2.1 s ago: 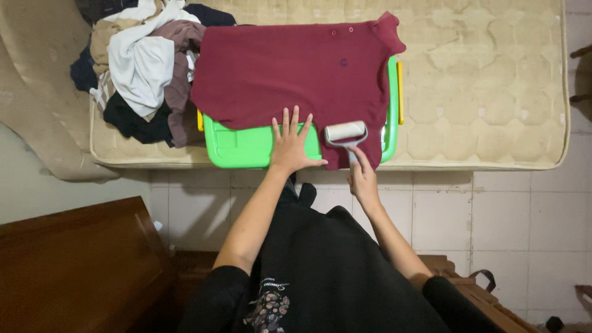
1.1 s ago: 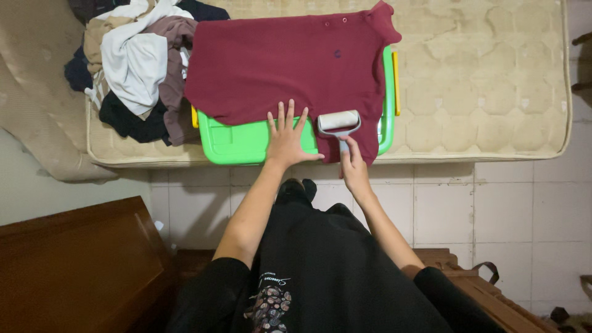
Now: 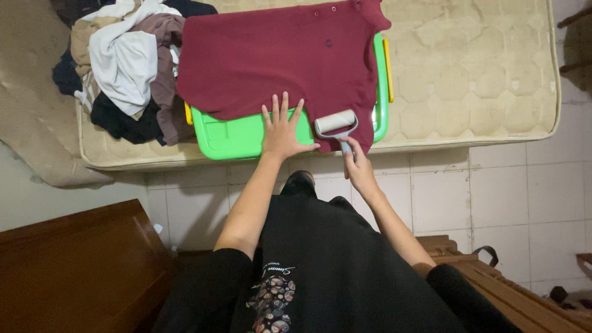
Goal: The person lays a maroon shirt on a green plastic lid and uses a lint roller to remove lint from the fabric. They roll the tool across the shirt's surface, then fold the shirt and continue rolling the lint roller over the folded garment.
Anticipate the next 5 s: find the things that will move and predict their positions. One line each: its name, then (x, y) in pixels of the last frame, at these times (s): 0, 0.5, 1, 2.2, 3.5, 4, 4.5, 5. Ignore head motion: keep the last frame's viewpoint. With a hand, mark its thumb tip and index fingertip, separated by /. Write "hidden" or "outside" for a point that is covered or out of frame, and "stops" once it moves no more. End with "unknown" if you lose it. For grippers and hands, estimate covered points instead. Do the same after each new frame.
lint roller with grey handle: (339, 131) (341, 133) (341, 117) (349, 103) (347, 139) (339, 130) (345, 121) (345, 141)
left hand: (318, 149)/(301, 99) (319, 150)/(302, 100) (317, 150)/(302, 99) (316, 151)/(307, 105) (317, 154)/(307, 113) (319, 152)/(305, 109) stops
right hand: (347, 151)/(342, 138) (350, 155)/(344, 142) (348, 140)/(344, 126) (353, 122)/(350, 111) (355, 160)/(352, 147) (346, 150)/(343, 138) (355, 139)/(349, 127) (353, 158)/(349, 150)

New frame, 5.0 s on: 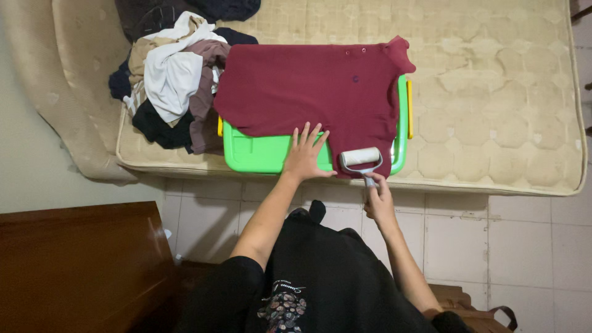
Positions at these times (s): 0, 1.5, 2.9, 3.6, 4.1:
lint roller with grey handle: (363, 166) (356, 161) (355, 154) (357, 146) (363, 149)
right hand: (369, 184)/(366, 175) (365, 180)/(358, 167) (364, 166)/(356, 158) (365, 156)/(357, 148) (375, 160)/(365, 151)

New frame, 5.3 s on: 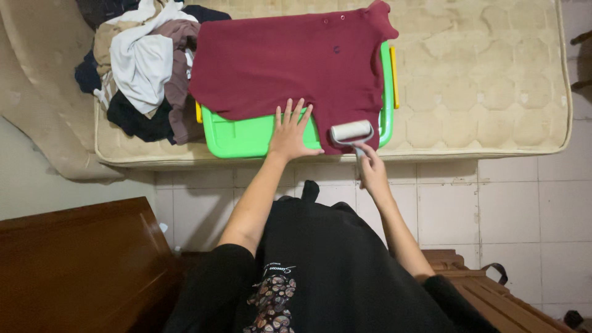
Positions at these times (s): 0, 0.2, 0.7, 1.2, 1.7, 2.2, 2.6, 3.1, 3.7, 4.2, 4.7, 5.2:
lint roller with grey handle: (353, 140) (359, 140) (364, 128) (364, 119) (306, 96) (262, 85) (264, 92) stops
left hand: (322, 155)/(309, 105) (322, 154)/(309, 105) (322, 156)/(309, 107) (320, 130)/(310, 114) (308, 114)/(315, 117) (272, 97)/(259, 95) (309, 147)/(320, 117) (320, 151)/(330, 140) (324, 159)/(335, 149) (323, 157)/(333, 147) (321, 156)/(329, 149) (319, 161)/(328, 154)
right hand: (363, 156)/(355, 145) (374, 152)/(363, 142) (372, 145)/(365, 134) (375, 143)/(373, 124) (330, 140)/(335, 105) (347, 151)/(346, 122) (367, 150)/(346, 130) (363, 153)/(347, 133) (375, 159)/(360, 150) (374, 156)/(361, 142) (368, 160)/(357, 147) (361, 166)/(353, 151)

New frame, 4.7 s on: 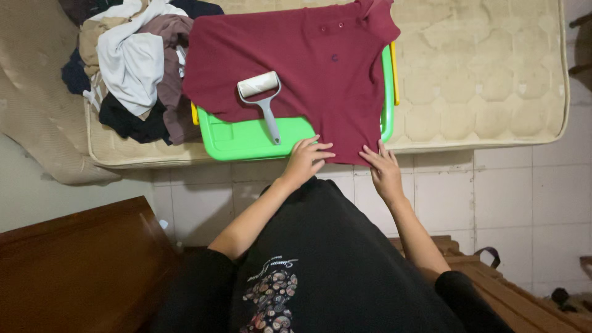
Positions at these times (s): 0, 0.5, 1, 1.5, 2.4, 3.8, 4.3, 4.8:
maroon polo shirt: (292, 71) (291, 77) (290, 70) (292, 68) (301, 69) (303, 47) stops
left hand: (323, 163)/(332, 156) (322, 167)/(331, 161) (323, 161)/(330, 154) (329, 156)/(332, 149) (337, 125)/(334, 118) (330, 46)/(322, 48) (329, 44)/(322, 46) (328, 40)/(322, 43)
right hand: (372, 165)/(361, 153) (364, 171)/(356, 156) (369, 167)/(359, 153) (376, 148)/(370, 135) (381, 107)/(377, 95) (377, 29)/(378, 18) (377, 31)/(376, 20) (378, 31)/(376, 27)

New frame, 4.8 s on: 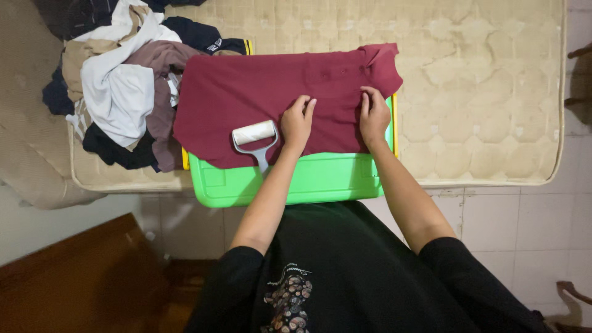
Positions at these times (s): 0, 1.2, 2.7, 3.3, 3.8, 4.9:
lint roller with grey handle: (256, 143) (256, 143) (290, 136) (337, 138) (333, 141) (336, 148)
maroon polo shirt: (286, 106) (288, 121) (271, 128) stops
left hand: (314, 99)/(308, 99) (339, 142)/(334, 115) (298, 170)/(283, 157) (296, 149)/(293, 142) (296, 150)/(300, 131) (300, 160)/(300, 131)
right hand: (365, 94)/(364, 89) (340, 137)/(345, 114) (334, 155)/(328, 139) (339, 151)/(334, 157) (333, 164)/(341, 138) (335, 167)/(332, 152)

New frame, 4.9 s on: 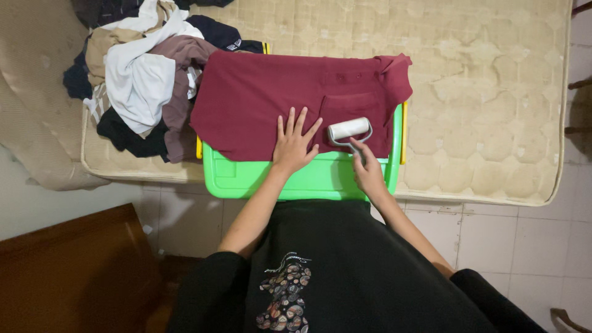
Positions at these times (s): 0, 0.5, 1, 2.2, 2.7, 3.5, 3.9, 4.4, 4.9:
lint roller with grey handle: (352, 138) (347, 120) (347, 134) (340, 120) (346, 142) (348, 141) (344, 116) (350, 142) (348, 127)
right hand: (353, 154)/(350, 140) (347, 137)/(344, 123) (350, 158)/(347, 137) (339, 140)/(339, 120) (347, 160)/(347, 141) (349, 162)/(347, 142) (344, 135)/(345, 115) (352, 164)/(351, 144) (350, 148)/(350, 128)

